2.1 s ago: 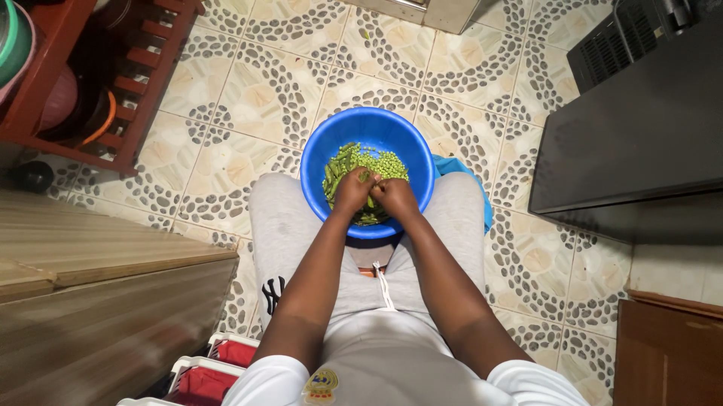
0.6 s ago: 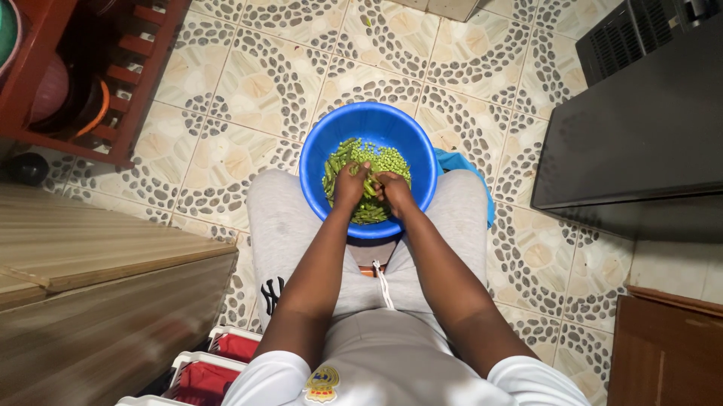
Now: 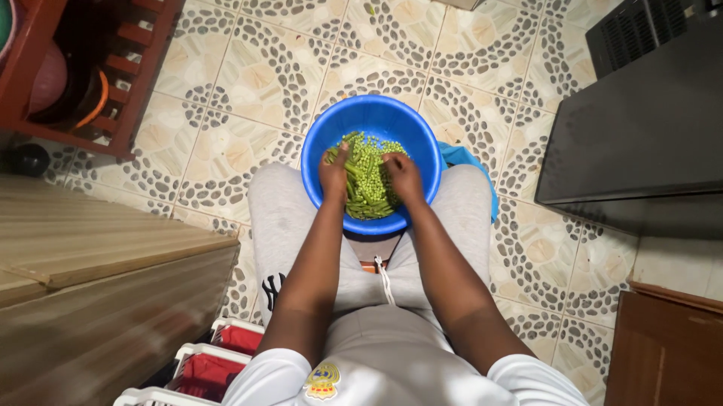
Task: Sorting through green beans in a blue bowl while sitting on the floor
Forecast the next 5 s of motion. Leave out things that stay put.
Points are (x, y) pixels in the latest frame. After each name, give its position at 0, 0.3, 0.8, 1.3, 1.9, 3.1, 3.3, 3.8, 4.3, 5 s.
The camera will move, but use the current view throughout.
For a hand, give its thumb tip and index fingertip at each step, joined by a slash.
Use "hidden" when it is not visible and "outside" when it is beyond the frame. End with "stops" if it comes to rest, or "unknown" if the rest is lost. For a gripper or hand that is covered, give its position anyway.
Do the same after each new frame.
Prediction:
handful of empty pea pods: (332, 156) (338, 156) (359, 164) (363, 162) (363, 163) (358, 164) (354, 164) (366, 166) (357, 164) (343, 159)
green pea pod: hidden (371, 165) (372, 167) (371, 185) (373, 174) (377, 172) (373, 173) (381, 176) (375, 176) hidden
left hand: (345, 140)/(335, 146) (355, 148)/(352, 156) (377, 159)/(367, 159) (379, 159)/(370, 160) (375, 161)/(366, 157) (371, 160)/(366, 164) (373, 157)/(365, 163) (387, 158)/(370, 160) (372, 156)/(365, 161) (362, 159)/(358, 159)
right hand: (385, 155)/(383, 154) (365, 165)/(368, 156) (375, 172)/(375, 157) (383, 179)/(376, 177) (380, 174)/(377, 179) (379, 161)/(376, 163) (378, 166)/(377, 165) (388, 164)/(384, 176) (384, 160)/(383, 175) (377, 172)/(380, 148)

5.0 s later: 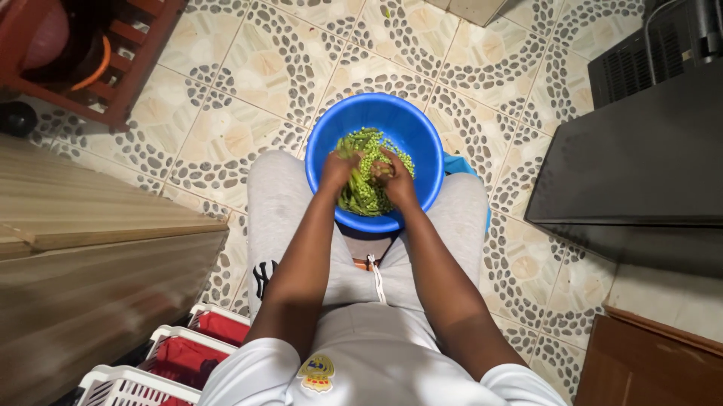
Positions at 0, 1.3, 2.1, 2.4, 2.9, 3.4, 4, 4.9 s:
handful of empty pea pods: (345, 155) (372, 173) (374, 174) (367, 169) (367, 167) (361, 160) (356, 159) (361, 161)
left hand: (364, 156)/(359, 156) (381, 176)/(377, 173) (379, 178)/(380, 180) (383, 172)/(383, 176) (379, 164)/(372, 166) (372, 158)/(366, 157) (378, 153)/(378, 157) (380, 162)/(376, 159)
right hand: (376, 171)/(382, 148) (387, 170)/(388, 172) (388, 170)/(390, 174) (393, 167)/(390, 173) (385, 169)/(381, 160) (387, 166)/(381, 160) (380, 161)/(381, 162) (377, 172)/(381, 162)

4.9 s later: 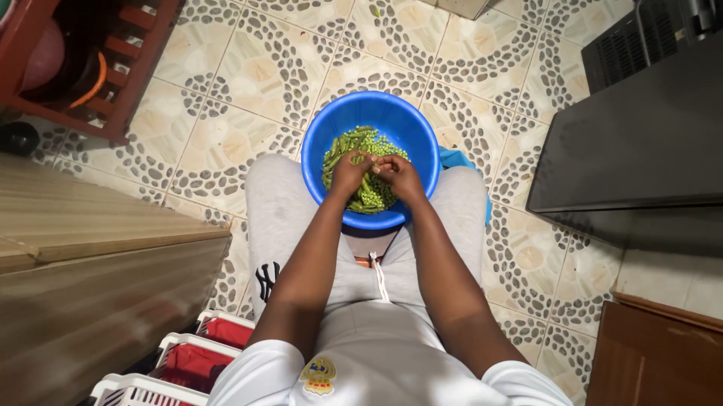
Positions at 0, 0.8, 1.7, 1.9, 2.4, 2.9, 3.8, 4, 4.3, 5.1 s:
handful of empty pea pods: (357, 159) (359, 161) (353, 158) (346, 154) (345, 151) (333, 151) (353, 158) (357, 159) (361, 162) (352, 159)
left hand: (375, 159)/(371, 156) (372, 164)/(372, 163) (371, 156)/(366, 159) (358, 149)/(357, 152) (358, 143)/(359, 147) (349, 149)/(350, 152) (368, 158)/(367, 156) (372, 163)/(372, 160) (373, 165)/(372, 165) (368, 158)/(371, 157)
right hand: (373, 168)/(376, 159) (372, 170)/(375, 174) (374, 163)/(372, 162) (374, 169)/(372, 161) (372, 166)/(370, 162) (356, 185)/(356, 178) (372, 167)/(370, 165) (370, 173)/(368, 170) (370, 176)/(376, 174) (373, 160)/(376, 162)

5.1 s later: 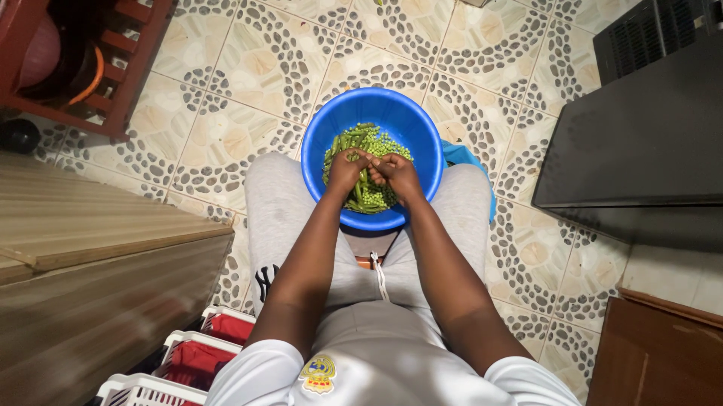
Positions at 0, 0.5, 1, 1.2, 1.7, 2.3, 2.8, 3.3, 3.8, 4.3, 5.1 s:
handful of empty pea pods: (352, 158) (359, 157) (354, 156) (356, 157) (371, 160) (520, 184) hidden hidden hidden hidden hidden
left hand: (369, 157)/(371, 155) (371, 158)/(373, 155) (369, 150)/(369, 147) (367, 145)/(366, 150) (333, 147)/(377, 133) (339, 132)/(359, 122) (343, 138)/(343, 133) (350, 148)/(351, 140) (351, 147)/(349, 141) (370, 175)/(373, 173) (374, 179)/(373, 177)
right hand: (374, 159)/(376, 161) (373, 160)/(375, 156) (372, 164)/(372, 158) (378, 165)/(367, 149) (363, 154)/(373, 142) (523, 165)/(529, 177) (679, 197)/outside (617, 213)/(637, 237) (365, 171)/(366, 170) (378, 168)/(379, 163) (375, 176)/(377, 171)

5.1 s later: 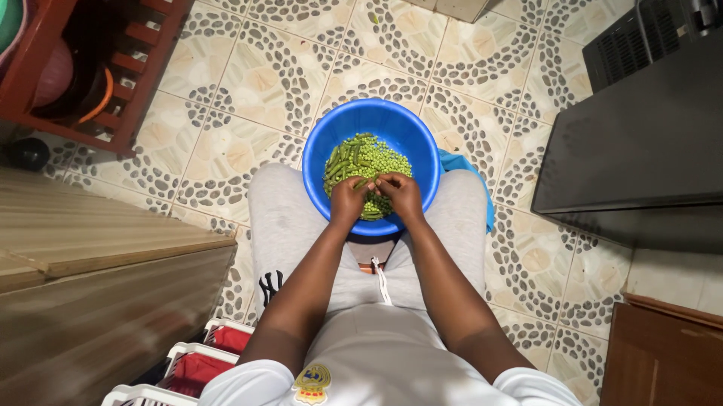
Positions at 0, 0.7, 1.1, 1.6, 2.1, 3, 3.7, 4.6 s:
left hand: (373, 184)/(372, 182) (372, 184)/(375, 185) (366, 180)/(370, 181) (363, 174)/(367, 181) (364, 170)/(364, 171) (356, 169)/(356, 167) (343, 170)/(353, 169) (366, 164)/(362, 166)
right hand: (375, 181)/(377, 176) (378, 184)/(382, 182) (378, 181)/(378, 179) (369, 181)/(372, 177) (376, 177)/(375, 162) (389, 193)/(392, 190) (379, 177)/(378, 170) (371, 174)/(371, 169)

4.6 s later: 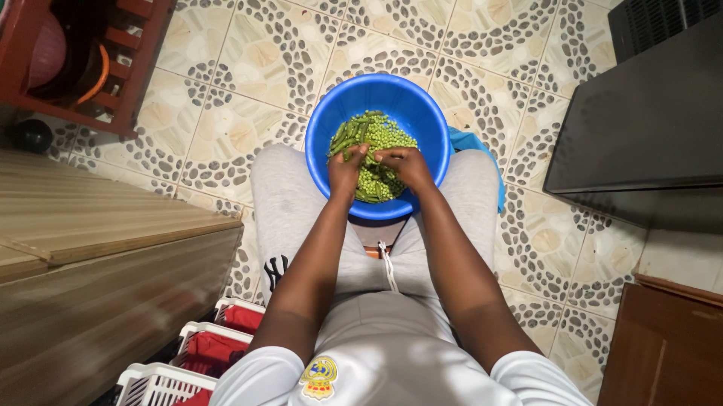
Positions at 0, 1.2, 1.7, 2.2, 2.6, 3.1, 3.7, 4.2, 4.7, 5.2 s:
left hand: (370, 145)/(366, 146) (371, 153)/(369, 151) (360, 144)/(362, 144) (350, 146)/(361, 141) (381, 151)/(378, 156) (381, 157)/(379, 162) (369, 149)/(371, 159) (373, 150)/(373, 161) (367, 138)/(371, 140) (385, 149)/(370, 146)
right hand: (376, 155)/(375, 150) (377, 154)/(373, 160) (372, 156)/(369, 161) (374, 173)/(373, 165) (384, 147)/(388, 142) (387, 148)/(384, 143) (380, 152)/(379, 140) (380, 146)/(377, 142) (388, 151)/(385, 141) (383, 154)/(378, 143)

